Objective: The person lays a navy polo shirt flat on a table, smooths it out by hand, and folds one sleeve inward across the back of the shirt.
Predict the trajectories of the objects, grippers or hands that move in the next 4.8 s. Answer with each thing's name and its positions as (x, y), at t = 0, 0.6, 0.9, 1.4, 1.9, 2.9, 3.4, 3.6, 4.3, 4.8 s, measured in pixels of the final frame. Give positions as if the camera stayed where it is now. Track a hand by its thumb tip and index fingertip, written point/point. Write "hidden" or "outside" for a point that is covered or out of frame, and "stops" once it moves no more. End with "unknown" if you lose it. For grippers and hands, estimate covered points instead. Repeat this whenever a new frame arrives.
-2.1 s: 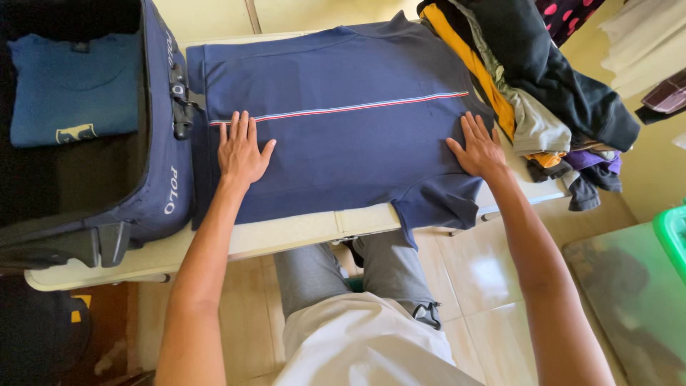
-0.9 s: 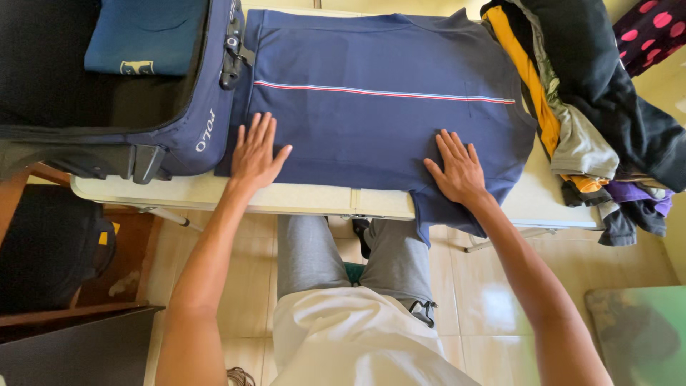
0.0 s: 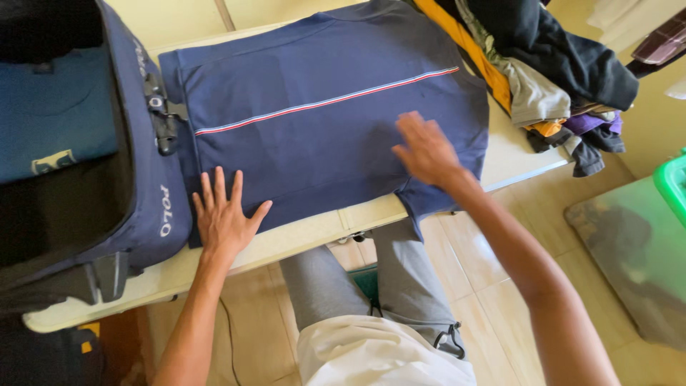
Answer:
left hand: (269, 202)/(237, 169) (269, 206)/(236, 172) (263, 188)/(236, 173) (321, 129)/(299, 101) (315, 126)/(294, 100) (307, 31)/(296, 28) (338, 10)/(333, 6) (339, 15)/(339, 13) outside (350, 34)/(351, 33)
right hand: (397, 151)/(401, 125) (405, 139)/(412, 105) (439, 128)/(449, 98) (405, 110)/(407, 86) (408, 108)/(413, 81) (361, 54)/(367, 31) (350, 43)/(360, 20) (351, 44)/(362, 21) (352, 43)/(364, 20) (358, 44)/(366, 28)

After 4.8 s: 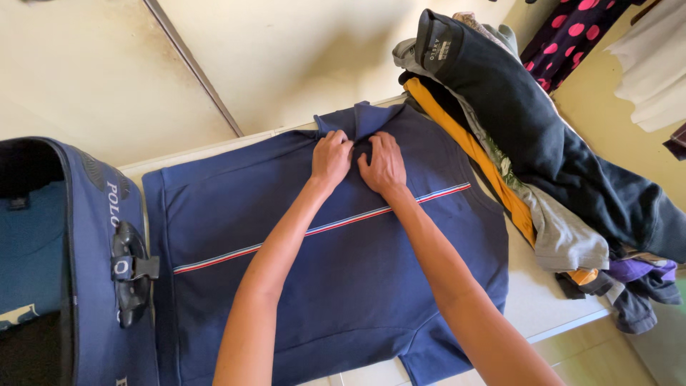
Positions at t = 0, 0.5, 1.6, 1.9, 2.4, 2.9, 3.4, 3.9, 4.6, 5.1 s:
left hand: (352, 148)/(352, 146) (350, 173)/(347, 149) (344, 135)/(325, 118) (327, 111)/(324, 121) (320, 117)/(317, 119) (320, 109)/(315, 112) (326, 168)/(323, 169) (313, 119)/(306, 126) (317, 113)/(312, 116) (331, 122)/(324, 124)
right hand: (361, 157)/(370, 137) (363, 156)/(360, 133) (372, 115)/(378, 110) (371, 116)/(379, 109) (375, 115)/(376, 109) (392, 110)/(400, 108) (389, 160)/(397, 160) (376, 114)/(381, 115) (372, 104)/(377, 107) (403, 126)/(405, 128)

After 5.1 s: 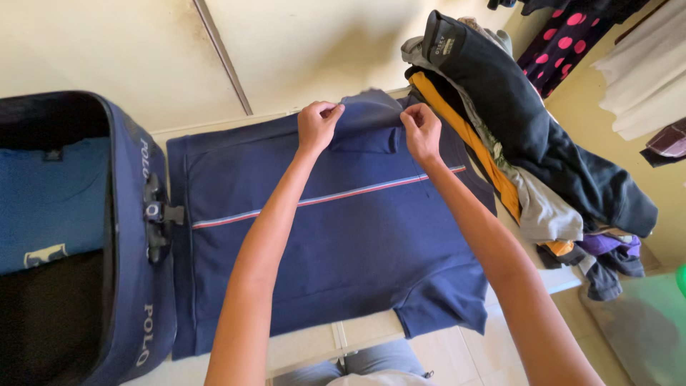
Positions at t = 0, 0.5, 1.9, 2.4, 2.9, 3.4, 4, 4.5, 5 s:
navy long-sleeved shirt with stripe: (332, 205) (331, 213) (334, 211) (336, 208) (337, 217) (340, 215) (339, 211) (343, 220) (338, 211)
left hand: (343, 107)/(336, 108) (327, 196)/(324, 195) (347, 136)/(340, 134) (343, 175)/(336, 174) (335, 222)/(329, 219) (334, 278)/(329, 271) (332, 275)/(326, 264) (319, 309)/(335, 309) (314, 248)/(317, 242)
right hand: (404, 114)/(406, 116) (389, 194)/(393, 199) (382, 134)/(388, 133) (380, 183)/(384, 180) (373, 231)/(377, 225) (379, 270)/(382, 266) (378, 279)/(378, 269) (391, 305)/(377, 298) (413, 253)/(404, 247)

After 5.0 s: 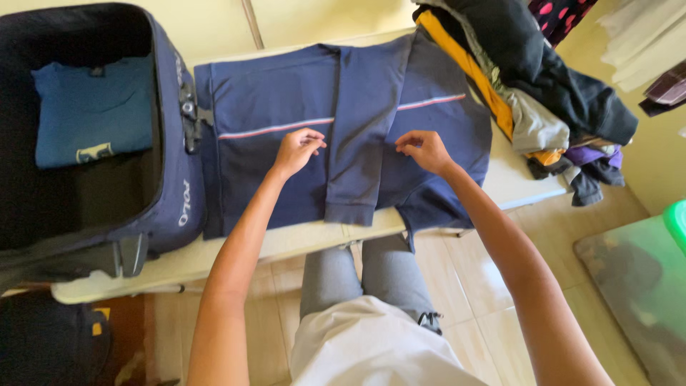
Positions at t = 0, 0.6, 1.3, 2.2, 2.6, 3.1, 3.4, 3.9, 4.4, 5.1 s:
navy long-sleeved shirt with stripe: (342, 125) (342, 125) (332, 132) (330, 131) (338, 122) (336, 113) stops
left hand: (319, 140)/(322, 137) (324, 70)/(319, 69) (337, 38)/(331, 40) (337, 26)/(331, 23) (320, 42)/(316, 37) (289, 79)/(269, 58) (290, 74)/(271, 53) (337, 54)/(323, 32) (348, 51)/(336, 30) (344, 50)/(337, 29)
right hand: (405, 149)/(398, 144) (425, 70)/(424, 64) (406, 32)/(407, 30) (400, 30)/(409, 22) (400, 34)/(406, 21) (376, 71)/(381, 55) (377, 68)/(383, 52) (370, 45)/(375, 29) (376, 39)/(389, 18) (365, 51)/(378, 30)

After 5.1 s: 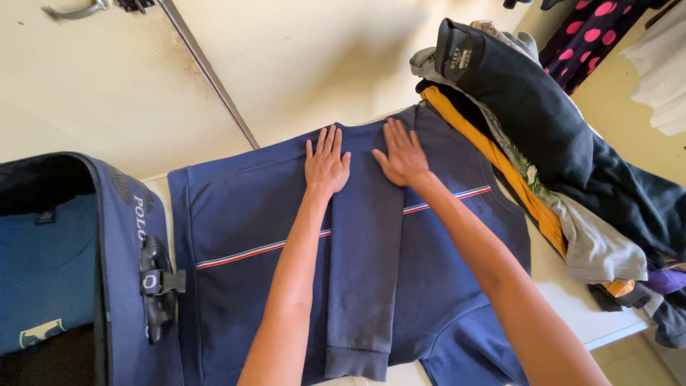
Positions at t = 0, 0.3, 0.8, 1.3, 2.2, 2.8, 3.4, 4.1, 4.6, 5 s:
left hand: (348, 154)/(336, 129) (348, 155)/(336, 130) (345, 154)/(333, 131) (349, 154)/(342, 130) (338, 233)/(324, 206) (333, 231)/(323, 206) (334, 227)/(325, 204) (370, 269)/(360, 240) (343, 313)/(329, 276) (346, 323)/(328, 293)
right hand: (374, 154)/(387, 126) (392, 148)/(411, 122) (378, 177)/(388, 150) (400, 181)/(406, 155) (392, 186)/(401, 161) (375, 221)/(383, 190) (340, 266)/(346, 228) (395, 265)/(400, 233) (394, 267)/(401, 234) (358, 317)/(357, 281)

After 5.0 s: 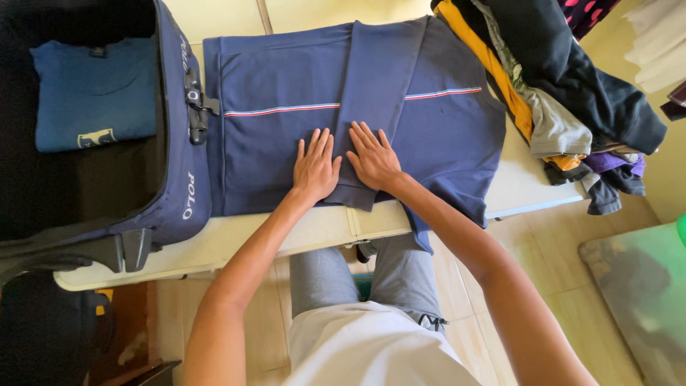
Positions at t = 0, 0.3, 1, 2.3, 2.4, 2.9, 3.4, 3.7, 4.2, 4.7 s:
left hand: (340, 160)/(329, 136) (337, 162)/(329, 140) (333, 163)/(328, 146) (323, 196)/(303, 163) (298, 194)/(277, 164) (275, 198)/(249, 169) (315, 164)/(294, 144) (377, 156)/(365, 128) (374, 158)/(363, 129) (369, 161)/(361, 136)
right hand: (350, 154)/(353, 129) (379, 154)/(383, 130) (356, 183)/(363, 158) (371, 181)/(372, 155) (369, 181)/(370, 155) (406, 165)/(415, 135) (432, 148)/(446, 124) (388, 152)/(390, 124) (449, 134)/(459, 107) (495, 145)/(499, 132)

